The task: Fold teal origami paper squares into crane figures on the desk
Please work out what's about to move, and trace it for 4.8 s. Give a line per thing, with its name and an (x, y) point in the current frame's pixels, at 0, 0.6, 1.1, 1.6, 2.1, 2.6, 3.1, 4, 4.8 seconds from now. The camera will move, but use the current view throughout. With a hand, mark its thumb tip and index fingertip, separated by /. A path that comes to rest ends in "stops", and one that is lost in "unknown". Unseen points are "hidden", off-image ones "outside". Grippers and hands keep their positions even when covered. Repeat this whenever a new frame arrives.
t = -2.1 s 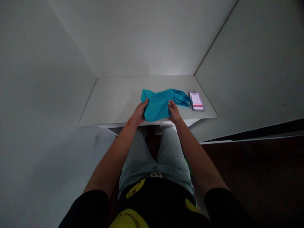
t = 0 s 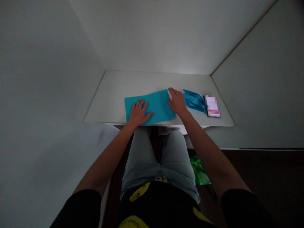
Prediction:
teal paper sheet: (151, 106) (147, 105) (146, 106) (148, 104) (131, 102) (118, 103) (116, 102) stops
teal paper sheet: (193, 103) (193, 103) (193, 103) (193, 103) (193, 103) (187, 103) (165, 105) stops
left hand: (154, 112)/(150, 102) (144, 107)/(138, 96) (143, 107)/(134, 96) (149, 105)/(143, 95) (128, 106)/(112, 101) (117, 110)/(103, 103) (156, 105)/(149, 96) (158, 107)/(161, 99) (158, 107)/(160, 110)
right hand: (168, 99)/(167, 88) (156, 105)/(161, 96) (151, 100)/(156, 91) (156, 100)/(157, 92) (177, 101)/(177, 92) (194, 104)/(194, 104) (165, 111)/(167, 104) (165, 105)/(165, 107) (165, 96)/(165, 98)

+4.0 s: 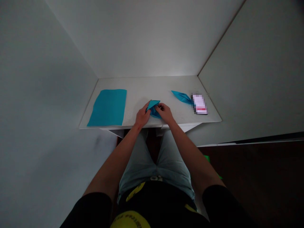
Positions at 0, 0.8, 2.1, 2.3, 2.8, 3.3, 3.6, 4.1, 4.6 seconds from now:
teal paper sheet: (154, 108) (154, 108) (159, 103) (159, 105) (151, 104) stops
left hand: (149, 110)/(151, 101) (149, 109)/(151, 112) (148, 107)/(147, 100) (153, 111)/(153, 102) (146, 104)/(145, 105) (142, 104)/(141, 106) (143, 104)/(141, 107) (149, 104)/(145, 104) (158, 114)/(149, 101)
right hand: (154, 107)/(156, 108) (153, 98)/(154, 101) (167, 103)/(166, 103) (165, 103)/(167, 104) (155, 105)/(157, 105) (157, 106)/(157, 102) (156, 106)/(158, 104) (154, 107)/(155, 107) (152, 108)/(155, 107)

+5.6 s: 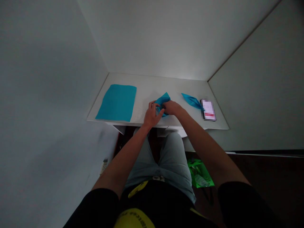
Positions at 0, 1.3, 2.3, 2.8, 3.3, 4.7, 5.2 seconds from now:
teal paper sheet: (162, 102) (160, 103) (166, 106) (164, 113) (163, 111) stops
left hand: (163, 109)/(160, 107) (164, 112)/(165, 110) (154, 103)/(153, 103) (145, 107)/(145, 105) (163, 118)/(163, 108) (161, 117)/(156, 105) (157, 113)/(159, 110)
right hand: (162, 110)/(163, 109) (167, 106)/(166, 107) (181, 109)/(179, 103) (183, 113)/(182, 108) (165, 113)/(164, 107) (168, 109)/(174, 102) (190, 103)/(188, 98)

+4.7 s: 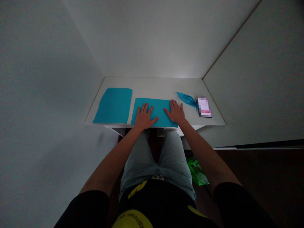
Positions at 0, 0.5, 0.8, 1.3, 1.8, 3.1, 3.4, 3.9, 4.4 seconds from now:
teal paper sheet: (156, 112) (156, 111) (141, 83) (111, 103) (111, 105) (113, 107) stops
teal paper sheet: (187, 99) (187, 99) (187, 99) (187, 99) (187, 99) (159, 110) (159, 112) (162, 111) (165, 108)
left hand: (157, 117)/(151, 106) (152, 113)/(154, 110) (127, 79)/(127, 79) (121, 109)/(117, 106) (129, 104)/(123, 98) (160, 109)/(157, 103) (155, 108)/(158, 103) (157, 108)/(159, 103) (157, 106)/(155, 102)
right hand: (164, 109)/(169, 101) (184, 102)/(183, 97) (183, 102)/(179, 100) (178, 103)/(178, 101) (175, 104)/(176, 102) (160, 113)/(159, 104) (162, 108)/(161, 106) (165, 102)/(166, 106) (172, 104)/(171, 107)

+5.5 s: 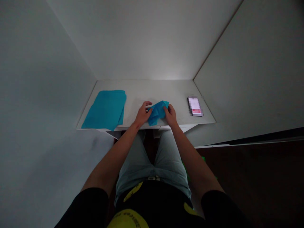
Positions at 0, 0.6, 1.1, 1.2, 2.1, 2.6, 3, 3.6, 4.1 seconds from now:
left hand: (152, 109)/(153, 104) (158, 104)/(159, 105) (141, 99)/(141, 101) (142, 100)/(142, 102) (139, 105)/(139, 104) (133, 107)/(133, 108) (153, 115)/(149, 106) (152, 127)/(154, 120) (144, 126)/(148, 125)
right hand: (164, 107)/(163, 106) (161, 107)/(161, 111) (166, 105)/(164, 108) (166, 105)/(164, 108) (173, 101)/(172, 103) (171, 112)/(172, 110) (172, 109)/(173, 103) (158, 108)/(161, 100) (162, 104)/(165, 98)

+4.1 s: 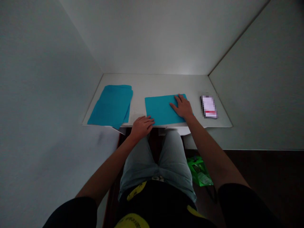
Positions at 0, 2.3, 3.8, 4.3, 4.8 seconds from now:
teal paper sheet: (112, 107) (112, 107) (112, 107) (112, 107) (114, 120)
teal paper sheet: (166, 110) (138, 107) (121, 106) (120, 109) (144, 108)
left hand: (150, 125)/(155, 124) (128, 110)/(118, 103) (122, 125)/(118, 113) (125, 122)/(129, 119) (152, 126)/(156, 124)

